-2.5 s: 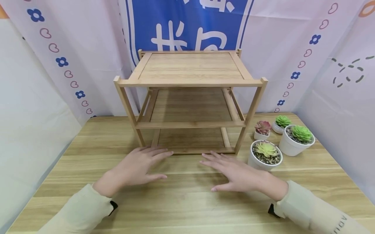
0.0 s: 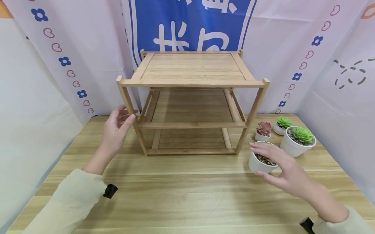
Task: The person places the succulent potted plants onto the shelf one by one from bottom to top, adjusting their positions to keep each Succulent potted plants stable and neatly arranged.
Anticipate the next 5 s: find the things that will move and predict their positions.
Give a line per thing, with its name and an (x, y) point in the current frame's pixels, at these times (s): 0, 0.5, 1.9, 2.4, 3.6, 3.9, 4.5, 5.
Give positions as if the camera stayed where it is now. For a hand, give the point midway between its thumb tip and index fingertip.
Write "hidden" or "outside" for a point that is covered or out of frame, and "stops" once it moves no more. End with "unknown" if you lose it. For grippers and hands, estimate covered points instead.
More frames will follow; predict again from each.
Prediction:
left hand: (127, 111) (129, 106) (127, 93) (128, 94) stops
right hand: (249, 160) (263, 149) (272, 151) (268, 155) (262, 157) (262, 156) (262, 156) (258, 157)

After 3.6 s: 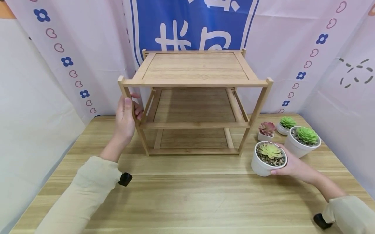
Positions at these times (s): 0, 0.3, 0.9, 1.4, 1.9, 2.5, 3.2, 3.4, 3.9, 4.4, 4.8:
yellow-green succulent in white pot: (268, 159) (268, 158) (268, 158) (264, 159) (259, 159) (251, 156) (243, 155) (240, 155) (234, 154) (229, 150) (225, 150)
right hand: (265, 157) (265, 156) (265, 157) (261, 158) (255, 157) (246, 154) (237, 153) (235, 153) (228, 152) (224, 149) (220, 148)

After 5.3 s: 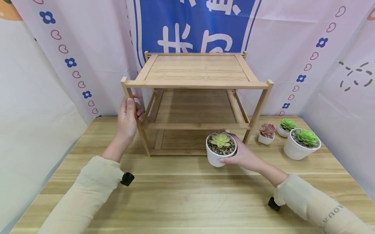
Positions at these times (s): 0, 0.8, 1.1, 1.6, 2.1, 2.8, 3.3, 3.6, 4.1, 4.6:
yellow-green succulent in white pot: (221, 149) (213, 147) (210, 146) (206, 144) (200, 141) (188, 138) (183, 137) (181, 136) (177, 136) (172, 136)
right hand: (217, 146) (207, 144) (204, 144) (199, 143) (194, 138) (182, 137) (176, 136) (174, 134) (171, 131) (167, 133)

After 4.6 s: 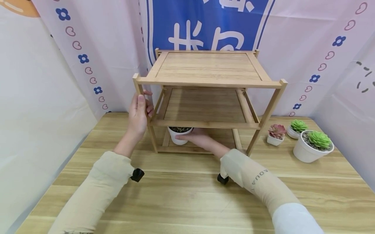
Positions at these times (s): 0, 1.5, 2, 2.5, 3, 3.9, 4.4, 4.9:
right hand: (175, 130) (174, 130) (178, 132) (186, 131) (190, 134) (198, 146) (208, 149) (218, 151)

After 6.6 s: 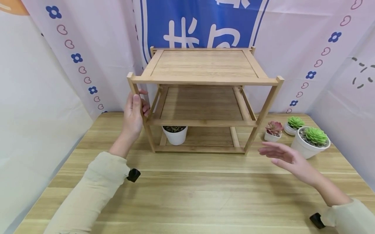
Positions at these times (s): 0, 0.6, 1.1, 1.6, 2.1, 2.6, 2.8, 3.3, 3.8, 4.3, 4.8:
right hand: (262, 151) (284, 148) (301, 143) (313, 139) (329, 133) (331, 131) (331, 132) (326, 136) (318, 139) (315, 138) (305, 140)

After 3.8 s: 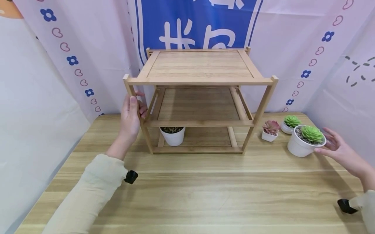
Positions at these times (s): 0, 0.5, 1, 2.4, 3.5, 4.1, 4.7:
green succulent in large white pot: (306, 140) (306, 140) (307, 140) (311, 138) (308, 140) (302, 141) (295, 145)
right hand: (314, 137) (311, 136) (302, 139) (309, 133) (306, 135) (300, 138) (292, 141)

